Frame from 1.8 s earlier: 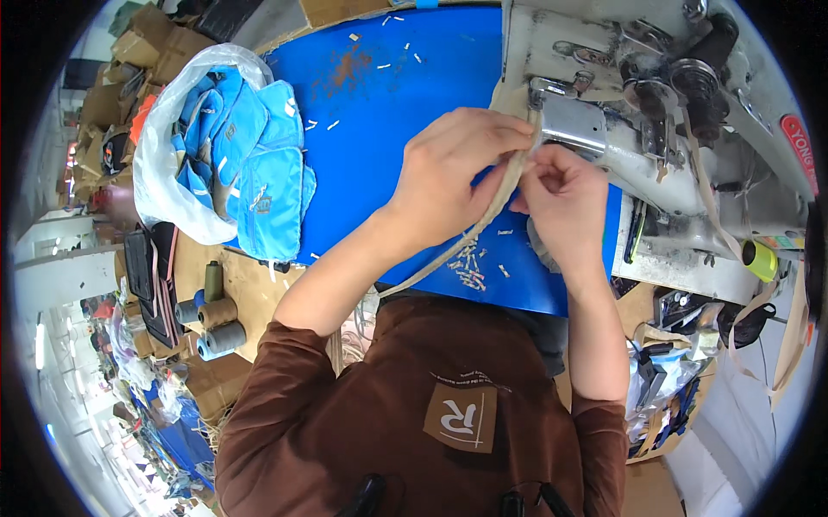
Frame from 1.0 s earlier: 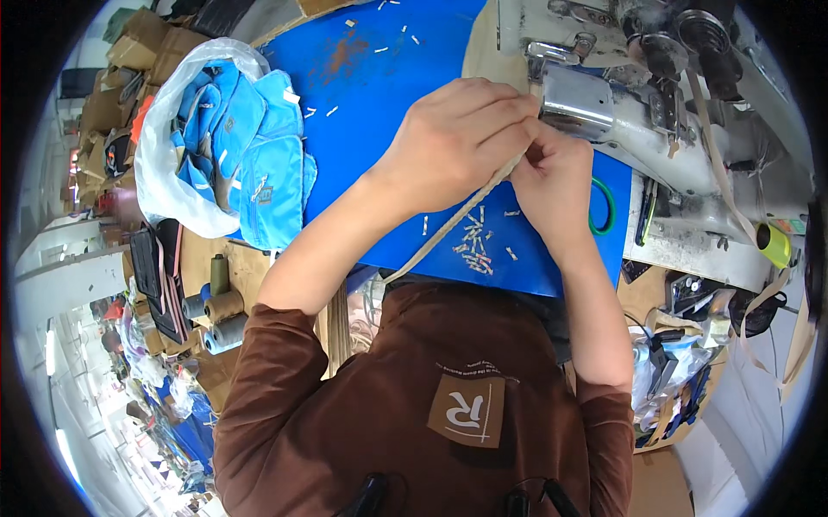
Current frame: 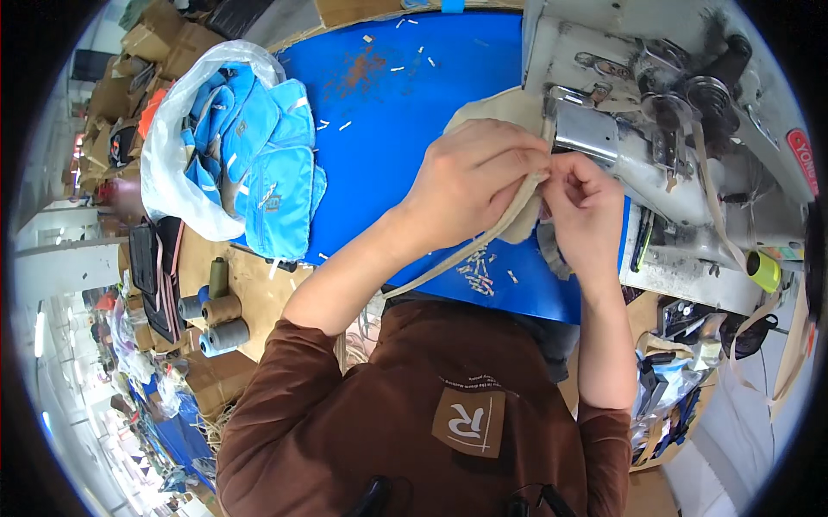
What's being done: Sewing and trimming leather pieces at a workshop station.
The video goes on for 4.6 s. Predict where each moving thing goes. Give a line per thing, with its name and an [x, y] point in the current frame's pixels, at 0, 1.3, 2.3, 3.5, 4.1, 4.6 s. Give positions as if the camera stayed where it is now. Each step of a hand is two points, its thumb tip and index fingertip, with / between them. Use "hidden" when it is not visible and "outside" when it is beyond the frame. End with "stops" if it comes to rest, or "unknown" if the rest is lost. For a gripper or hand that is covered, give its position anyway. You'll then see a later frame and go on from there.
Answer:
beige leather panel: [506, 114] [500, 95] [503, 95] [524, 225] [513, 134] [521, 120]
beige piping strip: [499, 226] [489, 222] [484, 223] [498, 235] [511, 256] [510, 246]
left hand: [523, 173]/[538, 163] [520, 165]/[533, 148] [510, 160]/[533, 151] [530, 183]/[545, 159] [540, 220]/[552, 187] [546, 203]/[560, 173]
right hand: [536, 172]/[529, 174] [526, 165]/[528, 176] [532, 169]/[526, 175] [549, 159]/[545, 164] stops

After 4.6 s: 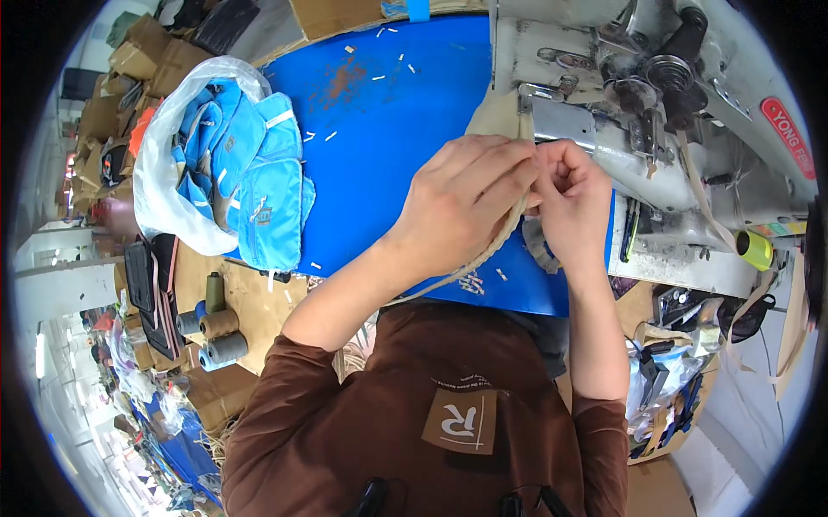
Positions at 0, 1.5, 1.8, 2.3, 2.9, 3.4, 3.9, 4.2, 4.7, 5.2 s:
beige leather panel: [499, 120] [471, 85] [483, 108] [488, 120] [487, 131] [484, 128] [493, 119] [488, 123] [476, 111] [472, 108]
beige piping strip: [495, 244] [472, 218] [472, 221] [490, 237] [480, 239] [495, 239] [437, 213] [461, 222] [495, 231] [486, 231]
left hand: [528, 199]/[539, 169] [499, 160]/[520, 148] [500, 165]/[516, 150] [515, 183]/[529, 166] [511, 193]/[520, 176] [512, 192]/[526, 176] [487, 149]/[501, 143] [504, 167]/[499, 146] [521, 184]/[534, 161] [514, 176]/[527, 159]
right hand: [530, 160]/[528, 166] [509, 161]/[501, 168] [524, 158]/[511, 160] [528, 157]/[522, 164] [529, 192]/[545, 177] [517, 188]/[521, 160] [491, 188]/[514, 150] [509, 175]/[522, 145] [526, 166]/[523, 139] [527, 154]/[517, 150]

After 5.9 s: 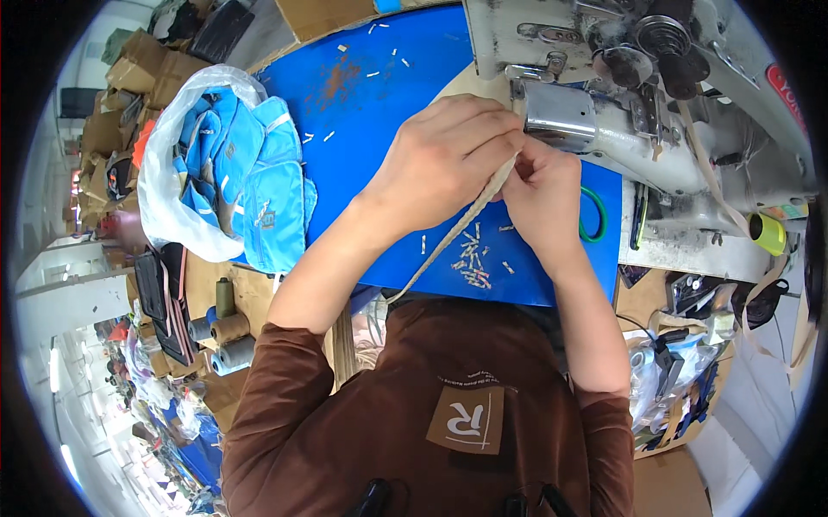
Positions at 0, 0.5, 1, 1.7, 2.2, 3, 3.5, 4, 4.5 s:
beige leather panel: [479, 88] [467, 220] [485, 230] [497, 218] [481, 100] [500, 171] [482, 129] stops
beige piping strip: [472, 212] [491, 223] [488, 217] [493, 224] [500, 215] [469, 221] [489, 181] [495, 175] [494, 153]
green and yellow handled scissors: [589, 209] [589, 209] [589, 209] [589, 209] [589, 209] [589, 209] [576, 215] [614, 215] [606, 232]
left hand: [489, 154]/[513, 139] [500, 159]/[520, 141] [512, 158]/[526, 141] [511, 175]/[520, 158] [516, 169]/[522, 151] [505, 136]/[495, 131] [514, 143]/[517, 161] [518, 144]/[522, 165] [496, 161]/[497, 178]
right hand: [497, 156]/[493, 158] [525, 150]/[515, 152] [530, 150]/[520, 156] [518, 168]/[514, 162] [517, 168]/[518, 157] [532, 191]/[527, 166] [588, 253]/[586, 216] [609, 245]/[629, 235] [589, 257]/[616, 244]

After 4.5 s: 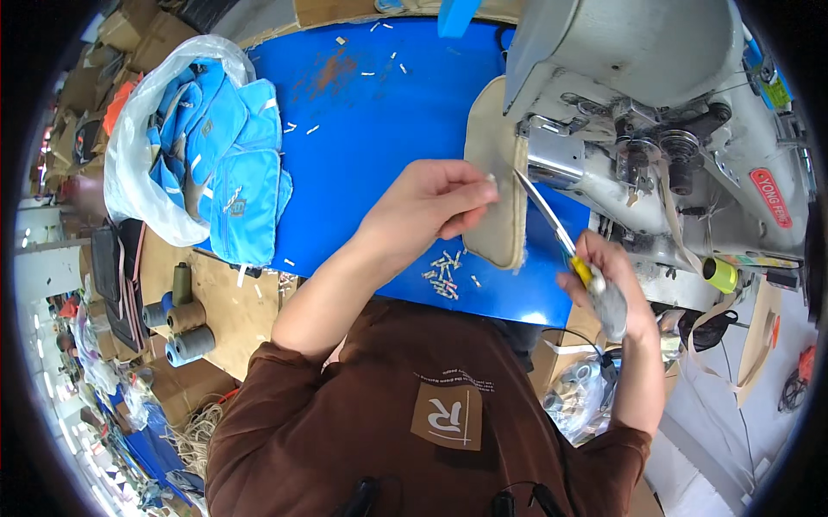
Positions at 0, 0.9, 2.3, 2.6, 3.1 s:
beige piping strip: [490, 181] [478, 151] [417, 255] [508, 178] [490, 158]
green and yellow handled scissors: [576, 261] [543, 276] [576, 269] [589, 274] [583, 264]
left hand: [492, 189]/[489, 204] [515, 159]/[526, 173] [517, 167]/[512, 182] [517, 166]/[503, 149] [524, 173]/[509, 174]
right hand: [556, 280]/[582, 271] [561, 294]/[524, 293] [625, 281]/[559, 288] [592, 298]/[571, 291] [574, 280]/[585, 282]

